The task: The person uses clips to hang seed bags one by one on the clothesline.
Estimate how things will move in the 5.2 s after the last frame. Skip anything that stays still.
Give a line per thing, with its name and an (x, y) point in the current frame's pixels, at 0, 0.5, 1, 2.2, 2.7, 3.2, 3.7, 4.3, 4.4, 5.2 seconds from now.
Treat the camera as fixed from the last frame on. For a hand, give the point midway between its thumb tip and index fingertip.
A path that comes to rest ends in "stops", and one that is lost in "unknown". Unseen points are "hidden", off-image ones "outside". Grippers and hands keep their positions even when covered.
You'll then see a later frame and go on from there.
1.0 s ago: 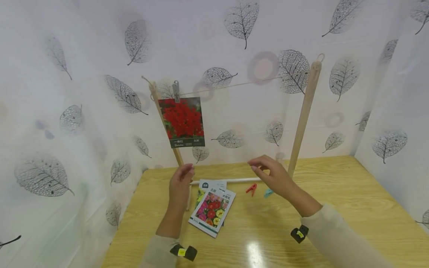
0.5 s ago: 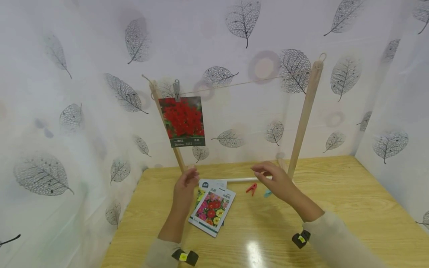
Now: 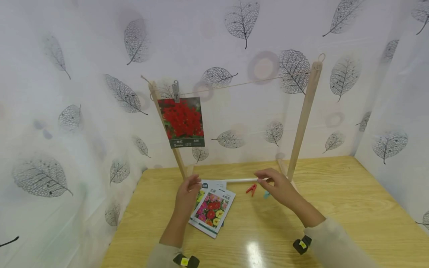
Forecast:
left hand: (199, 179) (200, 184) (203, 189) (208, 202) (208, 204) (208, 203) (207, 202) stops
right hand: (256, 178) (260, 184) (264, 187) (266, 191) (266, 193) (268, 195) (267, 196) (267, 200) (267, 201) (264, 203)

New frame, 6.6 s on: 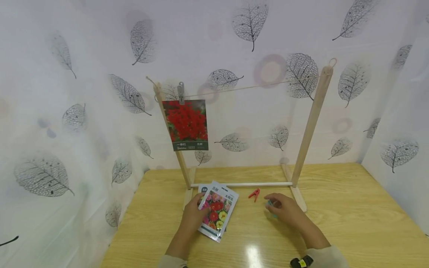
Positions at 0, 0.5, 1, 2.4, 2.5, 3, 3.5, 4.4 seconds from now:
white seed packet with multicolored flowers: (217, 211) (217, 208) (217, 206) (217, 202) (217, 202) (218, 199) (217, 197) (217, 195)
light blue clothespin: (270, 205) (271, 208) (272, 205) (270, 199) (270, 199) (270, 197) (272, 194) (273, 191)
left hand: (208, 202) (207, 201) (206, 199) (206, 195) (206, 195) (206, 194) (205, 192) (205, 190)
right hand: (265, 204) (265, 201) (267, 198) (268, 195) (268, 195) (270, 191) (271, 189) (272, 187)

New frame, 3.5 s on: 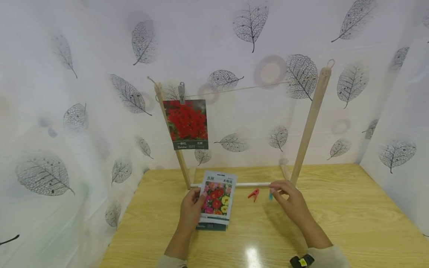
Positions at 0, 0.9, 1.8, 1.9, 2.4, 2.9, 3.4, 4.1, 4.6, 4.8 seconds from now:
white seed packet with multicolored flowers: (217, 197) (217, 195) (216, 188) (216, 188) (216, 186) (216, 186) (214, 185) (216, 182) stops
light blue clothespin: (271, 194) (272, 191) (273, 187) (273, 187) (272, 185) (271, 182) (270, 178) (269, 173) (267, 168) (266, 165)
left hand: (205, 192) (205, 190) (204, 185) (204, 184) (204, 183) (203, 182) (202, 181) (204, 179) stops
right hand: (271, 189) (272, 187) (273, 183) (273, 183) (272, 180) (271, 178) (270, 174) (268, 169) (266, 164) (265, 162)

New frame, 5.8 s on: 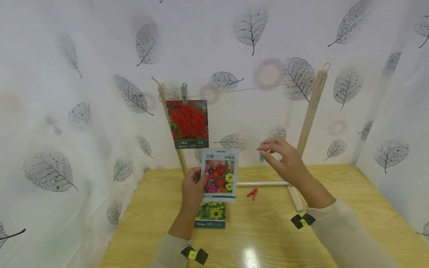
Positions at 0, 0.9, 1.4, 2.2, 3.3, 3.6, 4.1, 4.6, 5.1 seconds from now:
white seed packet with multicolored flowers: (219, 175) (221, 171) (220, 168) (219, 162) (221, 157) (222, 156) (221, 154) (221, 152) (221, 148)
light blue clothespin: (261, 156) (257, 151) (256, 145) (252, 135) (249, 122) (248, 120) (247, 116) (245, 110) (241, 103)
left hand: (207, 171) (208, 167) (207, 165) (206, 159) (207, 155) (208, 154) (207, 152) (207, 150) (206, 146)
right hand: (260, 152) (255, 147) (255, 142) (251, 132) (248, 118) (247, 117) (246, 112) (244, 105) (240, 98)

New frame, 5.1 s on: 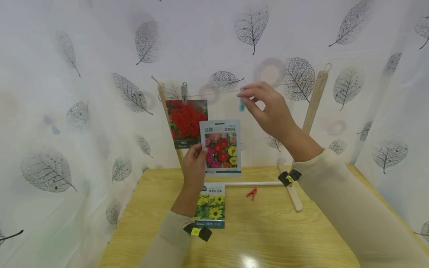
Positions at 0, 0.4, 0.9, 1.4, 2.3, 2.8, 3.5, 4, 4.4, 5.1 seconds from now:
white seed packet with multicolored flowers: (221, 148) (220, 147) (221, 143) (220, 140) (220, 137) (219, 133) (219, 132) (220, 130) stops
light blue clothespin: (242, 103) (239, 100) (235, 94) (231, 90) (225, 83) (223, 83) (221, 87) (220, 91) (219, 94) (218, 94)
left hand: (206, 146) (206, 144) (206, 142) (205, 139) (205, 136) (204, 133) (204, 132) (204, 131) (205, 129) (204, 127)
right hand: (241, 98) (238, 94) (233, 87) (228, 83) (222, 72) (221, 71) (220, 76) (217, 80) (215, 82) (215, 84)

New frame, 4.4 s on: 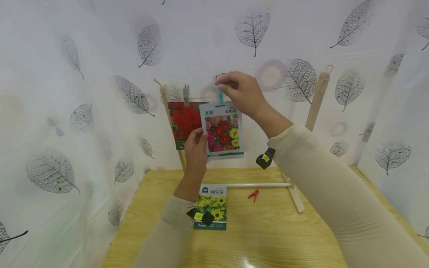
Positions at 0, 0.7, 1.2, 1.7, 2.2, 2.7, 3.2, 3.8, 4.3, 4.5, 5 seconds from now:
left hand: (206, 131) (206, 128) (205, 128) (204, 129) (202, 131) (201, 131) (202, 131) (205, 133) (206, 136) (206, 137) (205, 140)
right hand: (217, 84) (216, 86) (216, 87) (216, 88) (217, 88) (223, 86) (228, 90) (234, 101) (236, 107) (236, 109) (240, 114)

